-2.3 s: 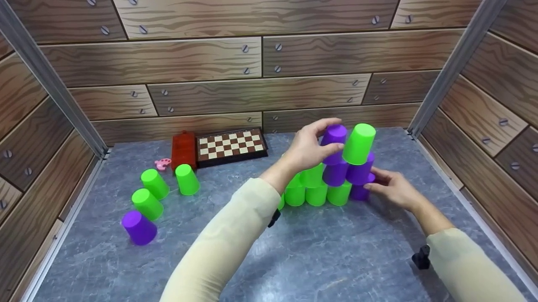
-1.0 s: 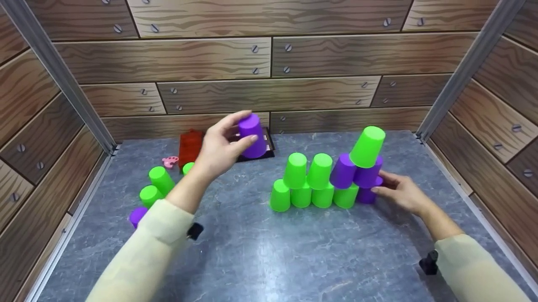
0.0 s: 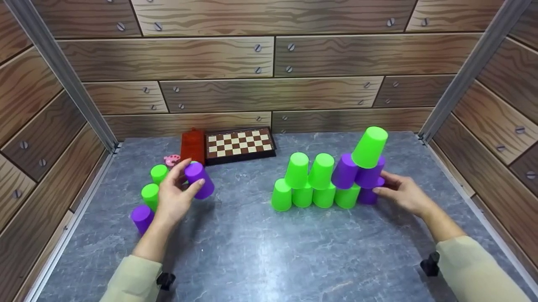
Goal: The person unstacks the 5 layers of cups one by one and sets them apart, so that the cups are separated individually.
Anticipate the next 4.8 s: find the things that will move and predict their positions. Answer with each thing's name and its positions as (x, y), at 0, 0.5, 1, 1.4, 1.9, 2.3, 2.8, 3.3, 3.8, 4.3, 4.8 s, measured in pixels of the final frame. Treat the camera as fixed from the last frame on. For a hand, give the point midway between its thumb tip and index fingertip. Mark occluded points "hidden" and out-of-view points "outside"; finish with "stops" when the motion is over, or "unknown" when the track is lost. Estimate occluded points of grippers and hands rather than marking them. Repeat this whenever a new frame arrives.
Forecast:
purple plastic cup: (199, 180) (193, 194) (189, 198) (189, 195) (189, 194) (189, 194) stops
left hand: (207, 173) (202, 189) (198, 192) (198, 191) (198, 190) (198, 189) (203, 169) (286, 132) (375, 135) (389, 143) (383, 141)

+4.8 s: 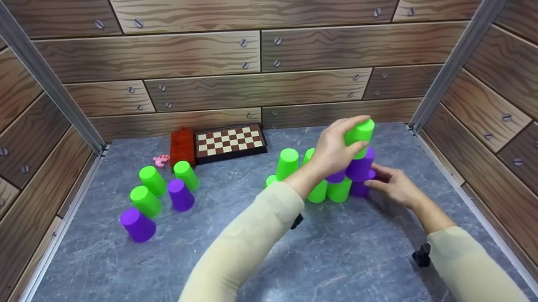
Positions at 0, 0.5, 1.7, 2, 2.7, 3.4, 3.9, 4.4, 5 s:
green plastic cup: (359, 138) (320, 125) (193, 189) (184, 207) (171, 218) (170, 218) (169, 218) (167, 218) (158, 227)
left hand: (372, 134) (334, 122) (206, 184) (196, 200) (182, 210) (183, 211) (183, 211) (184, 211) (181, 200)

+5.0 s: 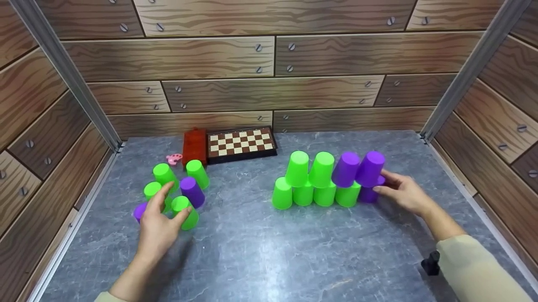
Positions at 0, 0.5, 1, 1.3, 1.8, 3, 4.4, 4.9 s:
green plastic cup: (297, 169) (297, 169) (297, 169) (297, 169) (298, 168) (262, 149) (224, 163) (221, 167)
left hand: (192, 197) (241, 160) (302, 156) (310, 160) (311, 162) (274, 142) (235, 160) (233, 164)

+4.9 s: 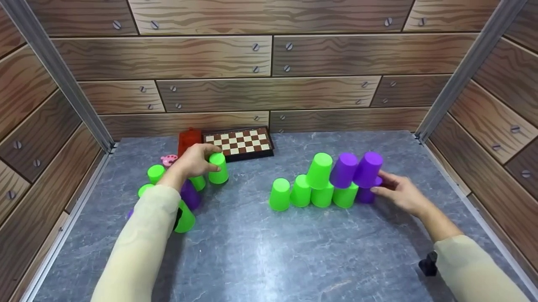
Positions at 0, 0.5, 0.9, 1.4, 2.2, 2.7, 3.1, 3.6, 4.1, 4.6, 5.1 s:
green plastic cup: (319, 170) (319, 170) (319, 170) (319, 170) (319, 170) (319, 170) (319, 170) (320, 170) (320, 170) (285, 165) (238, 175)
left hand: (230, 165) (231, 166) (233, 169) (233, 169) (255, 147) (313, 156) (327, 161) (332, 164) (332, 164) (296, 159) (247, 170)

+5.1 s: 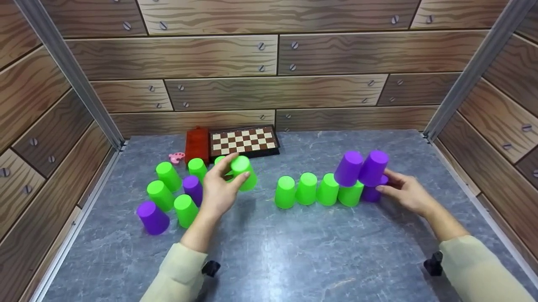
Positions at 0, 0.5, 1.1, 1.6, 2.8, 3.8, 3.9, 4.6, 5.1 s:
green plastic cup: (244, 173) (229, 183) (226, 188) (224, 188) stops
left hand: (253, 167) (237, 176) (234, 183) (232, 183) (230, 182) (232, 172) (236, 166) (337, 152) (360, 161)

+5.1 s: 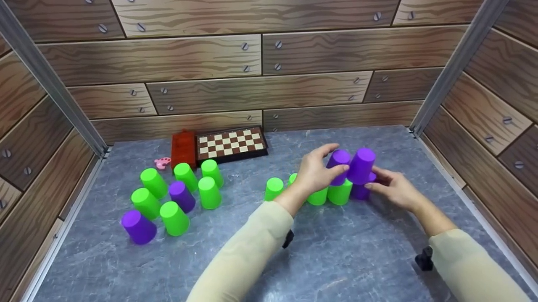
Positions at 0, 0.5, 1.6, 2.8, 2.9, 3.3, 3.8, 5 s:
purple plastic cup: (338, 167) (337, 166) (249, 178) (208, 210) (207, 211) (206, 212) stops
left hand: (348, 159) (348, 160) (257, 174) (216, 203) (215, 204) stops

